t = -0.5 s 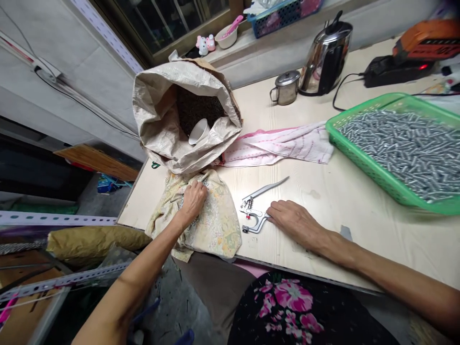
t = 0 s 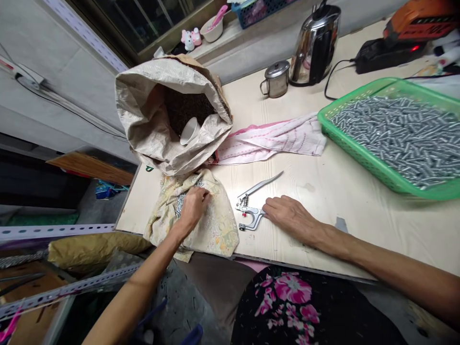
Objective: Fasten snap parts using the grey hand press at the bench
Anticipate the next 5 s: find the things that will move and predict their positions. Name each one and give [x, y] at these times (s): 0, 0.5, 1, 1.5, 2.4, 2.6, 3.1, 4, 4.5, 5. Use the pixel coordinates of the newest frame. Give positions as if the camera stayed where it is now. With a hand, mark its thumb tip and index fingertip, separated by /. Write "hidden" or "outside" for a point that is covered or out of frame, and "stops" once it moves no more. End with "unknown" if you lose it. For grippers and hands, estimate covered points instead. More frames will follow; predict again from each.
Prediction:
grey metal hand press: [253, 209] [254, 210] [253, 211] [254, 210] [270, 201] [271, 199] [265, 195] [254, 196] [260, 206] [258, 206]
small silver snap part: [209, 194] [243, 219] [245, 221] [244, 222] hidden hidden hidden hidden hidden hidden
left hand: [208, 196]/[210, 198] [245, 219]/[242, 224] [246, 223]/[242, 228] [245, 222]/[242, 228] [270, 210]/[268, 197] [272, 204]/[268, 197] [280, 215]/[276, 192] [313, 258]/[296, 225] [199, 199]/[200, 203] [233, 212]/[235, 211]
right hand: [268, 210]/[270, 218] [272, 210]/[271, 219] [269, 213]/[270, 219] [269, 214]/[263, 189] [279, 206]/[278, 196] [280, 196]/[282, 196] [272, 191]/[268, 178] [232, 230]/[235, 235] unknown

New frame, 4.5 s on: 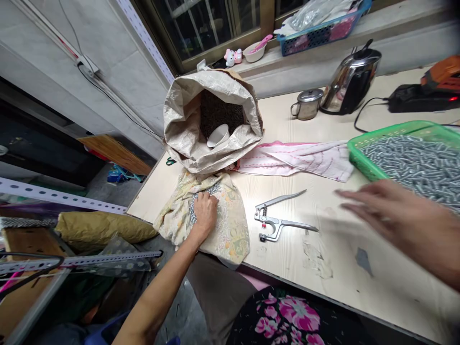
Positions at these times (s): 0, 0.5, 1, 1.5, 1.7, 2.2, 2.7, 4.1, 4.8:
grey metal hand press: [274, 219] [272, 219] [273, 222] [272, 223] [273, 221] [297, 213] [293, 219] [277, 221] [277, 222]
small silver snap part: hidden [253, 217] [266, 228] [266, 231] [265, 231] hidden hidden [270, 230] [270, 229]
left hand: [215, 200]/[214, 204] [250, 218]/[251, 218] [268, 229]/[262, 232] [270, 232]/[260, 238] [267, 230]/[260, 238] [264, 224]/[263, 223] [254, 222]/[256, 221] [278, 229]/[269, 233] [277, 231]/[267, 233]

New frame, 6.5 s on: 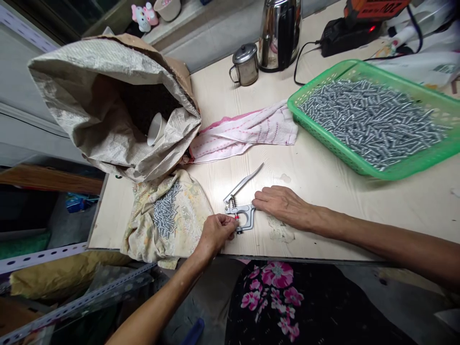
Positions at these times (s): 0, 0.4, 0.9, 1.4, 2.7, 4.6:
left hand: [239, 222]/[236, 228] [241, 222]/[237, 227] [239, 222]/[239, 229] [241, 216]/[237, 210] [264, 208]/[257, 198] [180, 216]/[187, 215]
right hand: [260, 202]/[261, 209] [258, 210]/[257, 207] [261, 212]/[247, 179] [261, 206]/[258, 193] [262, 207]/[264, 194] unknown

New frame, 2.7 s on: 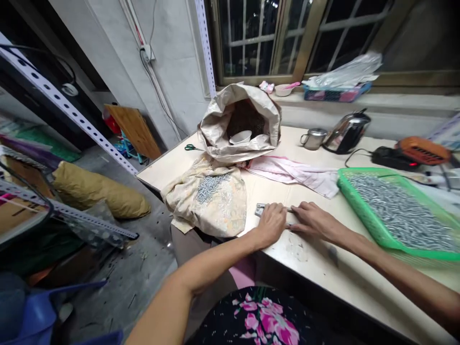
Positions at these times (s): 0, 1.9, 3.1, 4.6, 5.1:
left hand: [290, 225]/[286, 215] [226, 190]/[228, 194] [262, 216]/[257, 220] [259, 221]/[250, 225] [276, 228]/[283, 207]

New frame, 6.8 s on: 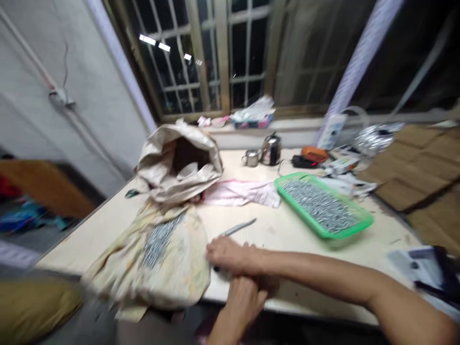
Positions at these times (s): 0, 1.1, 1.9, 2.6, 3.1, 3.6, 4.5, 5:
grey metal hand press: [231, 240] [233, 247] [234, 252] [234, 252] [234, 252] [234, 252] [234, 246] [232, 245]
left hand: [265, 280]/[262, 254] [174, 242]/[178, 242] [195, 259]/[193, 250] [91, 254]/[120, 230] [171, 240]/[174, 239] [172, 237]/[172, 241] [174, 234]/[177, 237] [203, 236]/[200, 240]
right hand: [216, 257]/[216, 257] [246, 263]/[238, 254] [175, 232]/[172, 231] [179, 231]/[176, 232] [215, 206]/[213, 206] unknown

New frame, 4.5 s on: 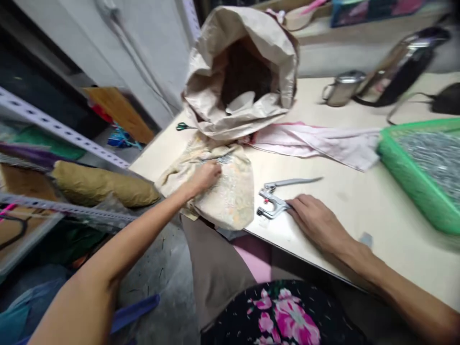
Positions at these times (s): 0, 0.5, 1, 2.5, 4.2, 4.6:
small silver snap part: hidden [242, 181] [267, 206] [265, 212] hidden hidden
left hand: [215, 173]/[218, 177] [247, 181]/[242, 184] [271, 205]/[263, 210] [269, 212]/[263, 216] [331, 246]/[322, 216] [333, 252]/[317, 225]
right hand: [287, 207]/[283, 207] [292, 206]/[289, 209] [294, 206]/[291, 208] [287, 211]/[287, 185] [298, 180]/[297, 182] [269, 215]/[269, 219]

